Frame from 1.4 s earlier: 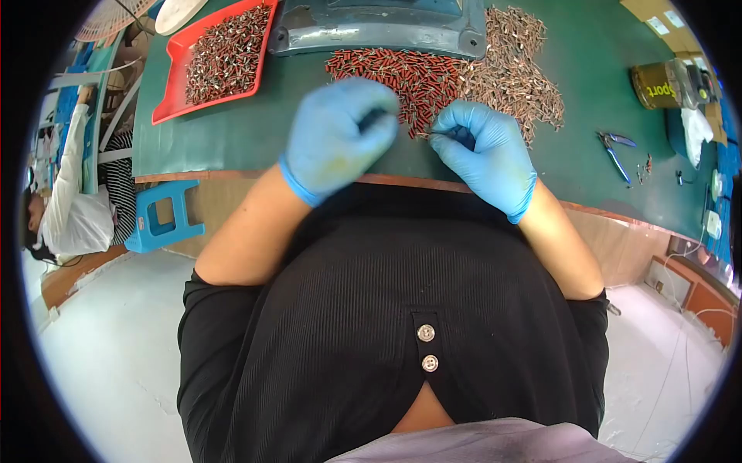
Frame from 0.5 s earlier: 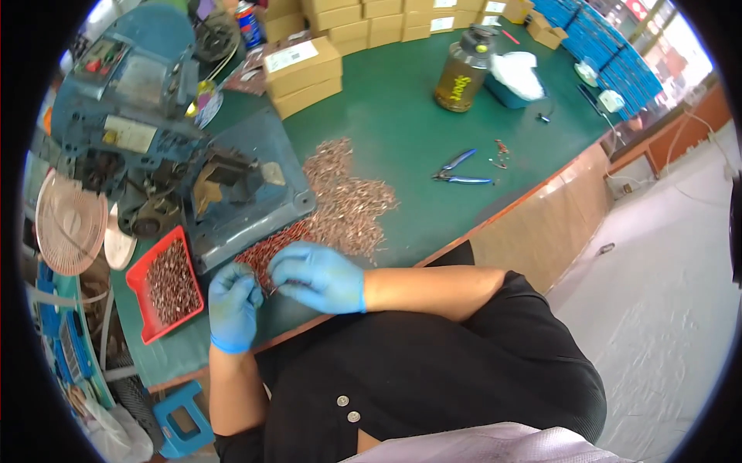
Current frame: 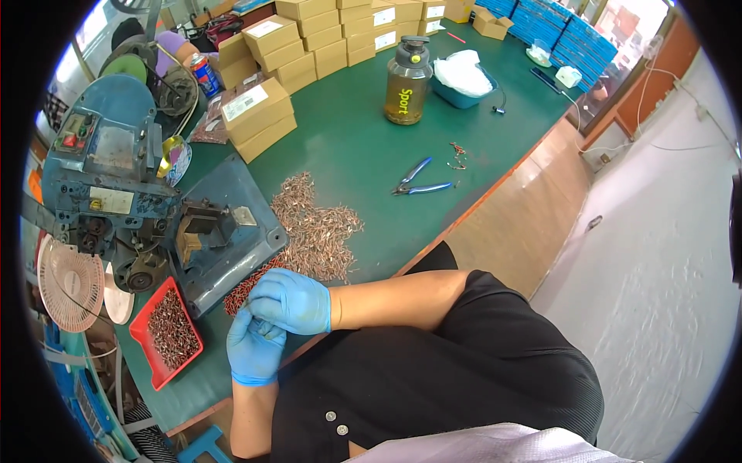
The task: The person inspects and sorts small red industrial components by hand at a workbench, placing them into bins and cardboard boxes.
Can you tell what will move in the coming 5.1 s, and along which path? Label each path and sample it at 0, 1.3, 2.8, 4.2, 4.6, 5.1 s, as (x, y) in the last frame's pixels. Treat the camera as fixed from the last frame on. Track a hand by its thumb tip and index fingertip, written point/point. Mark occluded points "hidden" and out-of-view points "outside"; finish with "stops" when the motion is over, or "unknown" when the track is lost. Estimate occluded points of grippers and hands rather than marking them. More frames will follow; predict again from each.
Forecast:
left hand: (242, 305)/(253, 300) (186, 219)/(182, 220) (185, 219)/(180, 229) (243, 330)/(239, 326) (247, 326)/(242, 320) (308, 283)/(297, 263)
right hand: (264, 319)/(256, 310) (192, 208)/(199, 208) (192, 210)/(197, 211) (316, 265)/(313, 262) (318, 259)/(308, 253) (314, 265)/(309, 264)

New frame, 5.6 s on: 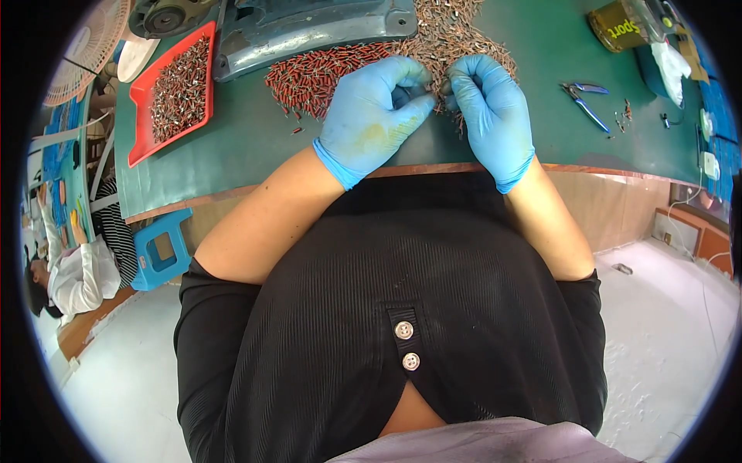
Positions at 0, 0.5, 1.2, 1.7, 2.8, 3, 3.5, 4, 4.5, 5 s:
small metal terminal: (442, 93) (430, 90) (421, 114) (394, 117) (359, 95) (356, 93) (375, 59) (368, 42) outside outside
small red cylindrical component: hidden hidden hidden (297, 130) hidden hidden hidden hidden outside outside
left hand: (431, 102)/(424, 84) (422, 109)/(417, 93) (362, 114)/(363, 102) (289, 137)/(288, 128) (351, 76)/(356, 83) (350, 75)/(352, 84) (346, 74)/(351, 69) (348, 59)/(347, 58) (301, 3)/outside outside
right hand: (452, 80)/(448, 73) (445, 95)/(443, 93) (434, 110)/(434, 106) (410, 121)/(412, 114) (366, 94)/(360, 87) (366, 95)/(358, 84) (384, 68)/(380, 59) (379, 49)/(375, 49) outside outside

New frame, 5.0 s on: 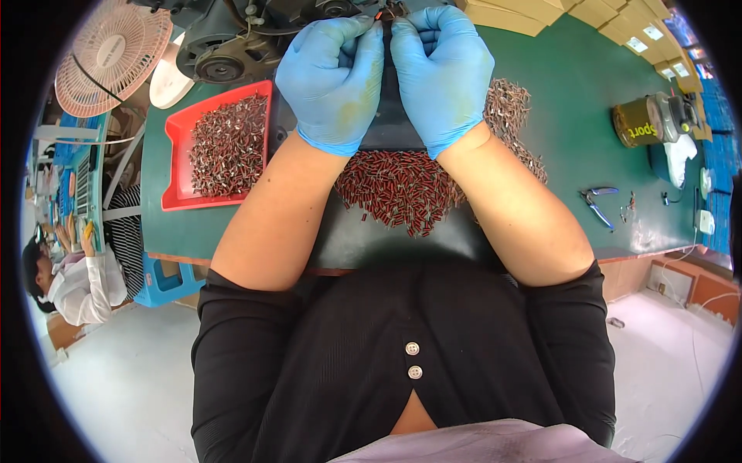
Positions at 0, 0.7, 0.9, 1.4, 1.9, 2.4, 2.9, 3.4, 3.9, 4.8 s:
small metal terminal: hidden hidden hidden hidden hidden hidden (456, 217) (441, 218) (426, 220) (388, 227)
small red cylindrical component: hidden hidden hidden hidden hidden hidden hidden hidden (345, 200) (363, 196)
left hand: (376, 31)/(370, 27) (383, 31)/(378, 26) (384, 25)/(378, 19) (226, 117)/(220, 113) (312, 202)/(311, 199) (414, 223)/(420, 195) (451, 229)/(448, 217) (358, 182)/(357, 171) (336, 199)/(338, 191) (355, 193)/(360, 184)
right hand: (404, 24)/(416, 26) (403, 23)/(413, 28) (402, 24)/(413, 28) (492, 200)/(493, 192) (493, 238)/(502, 236) (497, 218)/(497, 219) (471, 222)/(455, 203) (447, 222)/(448, 218) (434, 225)/(437, 222) (398, 234)/(406, 229)

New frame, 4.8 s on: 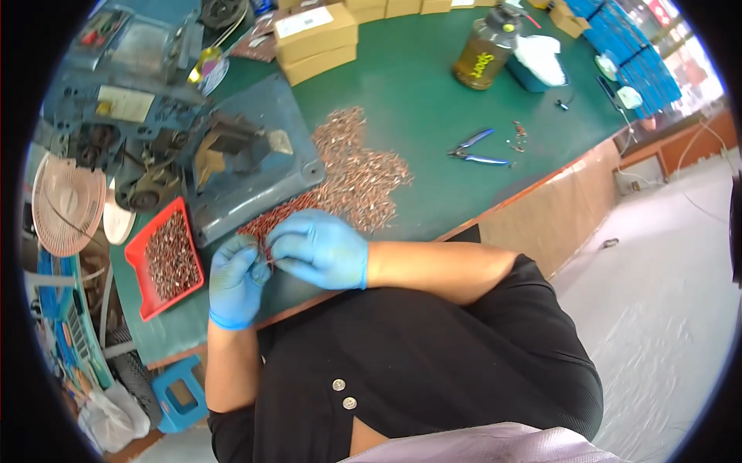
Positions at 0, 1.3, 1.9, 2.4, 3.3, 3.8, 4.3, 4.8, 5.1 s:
small metal terminal: (271, 260) (251, 171) (220, 118) (219, 119) hidden hidden hidden hidden hidden
small red cylindrical component: (259, 250) (248, 182) (213, 125) (213, 124) (209, 131) hidden hidden hidden hidden
left hand: (252, 250)/(253, 242) (246, 198)/(245, 194) (217, 136)/(211, 137) (218, 133)/(212, 134) (211, 145)/(206, 147) (181, 262)/(181, 263) (185, 259)/(183, 261) (190, 256)/(186, 257) (190, 253)/(187, 256)
right hand: (284, 264)/(283, 256) (260, 176)/(258, 175) (222, 123)/(232, 122) (225, 125)/(233, 123) (238, 194)/(237, 187) (311, 403)/(261, 395) (393, 417)/(349, 427) (413, 406)/(373, 420) (420, 396)/(379, 411)

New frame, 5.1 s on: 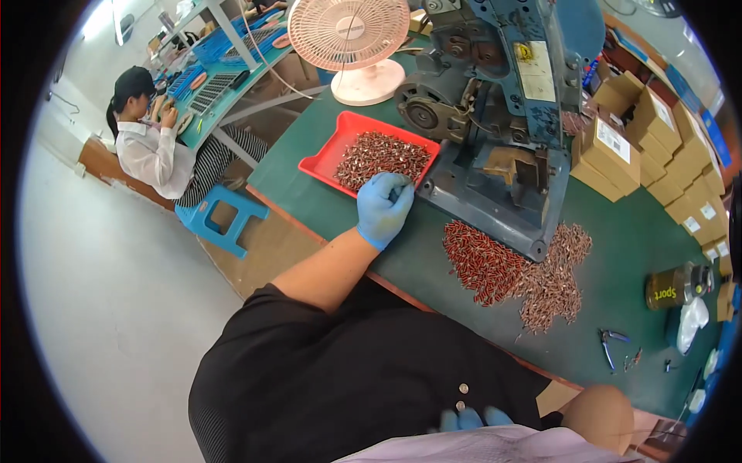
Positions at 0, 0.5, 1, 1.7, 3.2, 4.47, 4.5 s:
left hand: (407, 186)/(404, 186) (400, 185)/(399, 184) (387, 172)/(385, 169) (380, 161)/(372, 153) (446, 266)/(453, 262) stops
right hand: (465, 451)/(433, 437) (456, 444)/(425, 429) (563, 329)/(569, 312) (569, 320)/(574, 319) (493, 292)/(494, 289) (488, 291)/(489, 289) (488, 289)/(488, 287)

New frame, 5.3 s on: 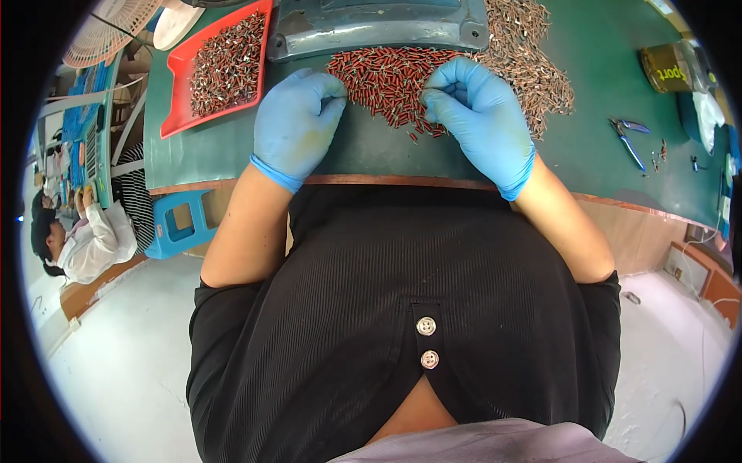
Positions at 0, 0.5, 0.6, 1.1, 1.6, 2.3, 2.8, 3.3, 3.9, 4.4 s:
small metal terminal: (420, 95) (414, 134) (408, 155) (407, 135) (405, 138) (385, 98) (397, 15) outside outside hidden
small red cylindrical component: hidden hidden hidden hidden (339, 126) (370, 100) (393, 27) outside outside hidden
left hand: (337, 102)/(338, 89) (344, 100)/(353, 84) (366, 109)/(379, 94) (347, 118)/(357, 109) (325, 134)/(327, 123) (359, 110)/(356, 94) (384, 38)/(387, 33) outside outside outside
right hand: (429, 99)/(427, 91) (425, 138)/(425, 134) (422, 151)/(422, 145) (423, 138)/(420, 135) (420, 146)/(419, 137) (397, 99)/(393, 99) (405, 25)/(401, 21) outside outside outside

